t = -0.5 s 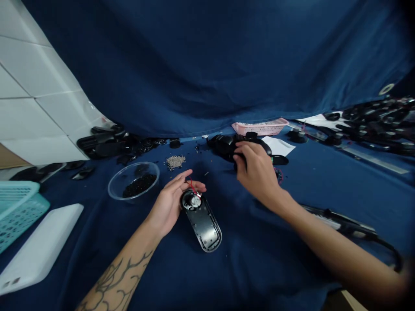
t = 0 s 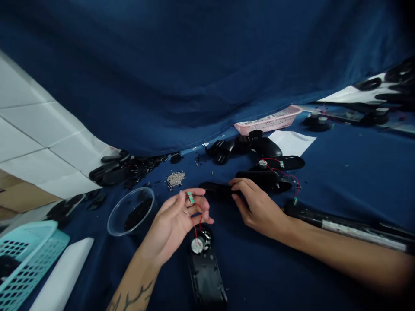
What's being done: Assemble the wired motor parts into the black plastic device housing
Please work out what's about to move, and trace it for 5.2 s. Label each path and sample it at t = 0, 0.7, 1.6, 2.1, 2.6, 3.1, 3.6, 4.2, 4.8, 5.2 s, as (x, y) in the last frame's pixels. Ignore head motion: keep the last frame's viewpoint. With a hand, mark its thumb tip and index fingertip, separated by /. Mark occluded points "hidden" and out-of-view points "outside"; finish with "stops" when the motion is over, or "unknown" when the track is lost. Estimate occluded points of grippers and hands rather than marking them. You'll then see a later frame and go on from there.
black housing half with wired motor: (205, 270) (210, 267) (210, 261) (209, 252) (209, 251) (209, 252) (210, 253) (212, 255) (219, 267) (218, 270)
curved black housing shell with logo: (220, 190) (214, 197) (218, 192) (222, 198) (216, 203) (214, 206) (212, 202) (213, 207) (204, 209) (198, 204)
left hand: (187, 189)/(203, 189) (192, 210)/(184, 196) (185, 201)/(182, 181) (186, 200)/(183, 191) (193, 203)/(192, 197) (192, 205)/(192, 202) (196, 205)/(195, 197) (202, 212)/(200, 202) (208, 214)/(203, 205) (202, 207)/(199, 203)
right hand: (234, 196)/(230, 193) (231, 193)/(231, 194) (230, 189)/(228, 177) (230, 191)/(228, 177) (230, 203)/(218, 182) (223, 212)/(219, 188) (225, 211)/(225, 202) (219, 198)/(215, 188) (209, 231)/(217, 222) (202, 231)/(207, 212)

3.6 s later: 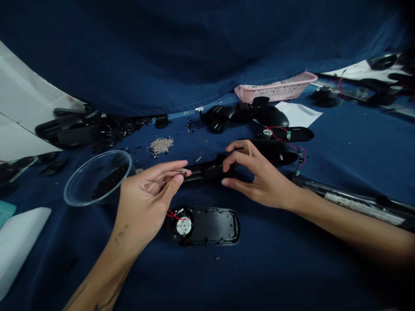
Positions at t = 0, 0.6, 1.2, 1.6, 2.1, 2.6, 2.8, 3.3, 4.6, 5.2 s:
black housing half with wired motor: (205, 226) (206, 228) (214, 241) (214, 245) (214, 245) (212, 243) (213, 245) (212, 245) (211, 249) (209, 271)
curved black housing shell with logo: (207, 170) (207, 177) (197, 178) (190, 172) (191, 170) (190, 170) (190, 171) (189, 171) (189, 173) (184, 170)
left hand: (189, 172)/(187, 162) (197, 180)/(193, 169) (203, 183)/(197, 173) (197, 175)/(193, 170) (197, 176)/(193, 172) (197, 178)/(190, 172) (198, 181)/(191, 173) (198, 178)/(192, 173) (201, 182)/(195, 175) (193, 177)/(174, 163)
right hand: (223, 181)/(223, 171) (215, 167)/(211, 156) (201, 202)/(211, 193) (193, 202)/(200, 181) (194, 202)/(203, 182) (194, 202)/(203, 182) (194, 202)/(203, 183) (194, 204)/(203, 184) (195, 205)/(206, 190) (191, 198)/(199, 177)

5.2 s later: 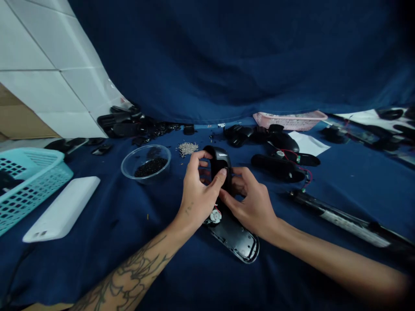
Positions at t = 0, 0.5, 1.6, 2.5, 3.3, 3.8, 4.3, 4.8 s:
black housing half with wired motor: (233, 236) (219, 223) (214, 226) (233, 223) (236, 223) (244, 222) (242, 219) (241, 220)
curved black housing shell with logo: (219, 166) (204, 162) (205, 173) (214, 174) (215, 174) (220, 171) (214, 173) (223, 178)
small black switch cap: hidden hidden (203, 134) (239, 175) (246, 174) (244, 175) (239, 180) hidden
left hand: (228, 171)/(214, 159) (212, 160)/(193, 148) (213, 162)/(212, 164) (225, 169)/(219, 165) (225, 170)/(217, 167) (232, 178)/(221, 170) (234, 182)/(218, 170) (242, 199)/(235, 183)
right hand: (220, 188)/(226, 174) (212, 119)/(213, 131) (202, 124)/(203, 122) (242, 177)/(237, 174) (248, 171)/(243, 179) (247, 176)/(241, 183) (244, 182)/(241, 184) (239, 195)/(228, 171)

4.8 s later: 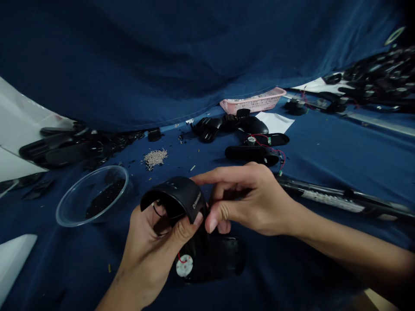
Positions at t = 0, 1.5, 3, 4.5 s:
black housing half with wired motor: (211, 259) (216, 273) (220, 264) (214, 258)
left hand: (210, 222)/(199, 201) (196, 192)/(194, 193) (186, 201)/(181, 190) (208, 205)/(196, 199)
right hand: (202, 224)/(187, 188) (199, 213)/(197, 188) (211, 193)/(203, 186) (208, 222)/(196, 180)

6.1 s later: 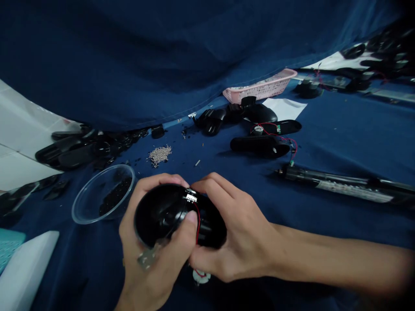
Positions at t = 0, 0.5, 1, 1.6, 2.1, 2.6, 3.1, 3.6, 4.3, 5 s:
black housing half with wired motor: (204, 280) hidden hidden (205, 289) (224, 211) (219, 157) stops
curved black housing shell with logo: (178, 216) (179, 237) (181, 235) (178, 222) (155, 217) (167, 224) (178, 230) (181, 231) (184, 232) (165, 223)
left hand: (194, 200)/(178, 184) (146, 199)/(174, 211) (157, 193)/(174, 201) (151, 183)/(165, 196) (142, 174)/(152, 186) unknown
right hand: (191, 240)/(187, 199) (190, 257)/(190, 215) (190, 251)/(187, 217) (181, 250)/(186, 204) (231, 225)/(207, 187) (157, 237)/(131, 245) (174, 220)/(172, 220) (191, 224)/(186, 227) (189, 228)/(177, 232) (183, 239)/(173, 197)

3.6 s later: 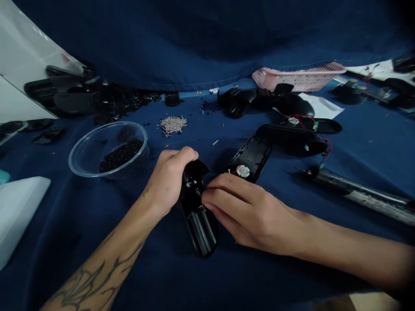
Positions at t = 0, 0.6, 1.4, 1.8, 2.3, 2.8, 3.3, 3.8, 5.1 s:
curved black housing shell with logo: (198, 207) (198, 209) (186, 194) (189, 186) (207, 154) (202, 156) (207, 158) (209, 165) (194, 162)
left hand: (199, 149)/(190, 167) (197, 152)/(189, 171) (177, 134)/(184, 158) (158, 137)/(183, 152) (220, 176)/(216, 160) (216, 172)/(214, 164) (223, 173)/(221, 158) (217, 174)/(216, 170) (205, 159)/(201, 161)
right hand: (213, 202)/(205, 204) (211, 206)/(198, 207) (201, 216)/(198, 169) (206, 205)/(213, 194) (222, 172)/(225, 178) (221, 169)/(221, 178) (226, 172)/(229, 182) (227, 174)/(226, 184) (227, 162)/(222, 158)

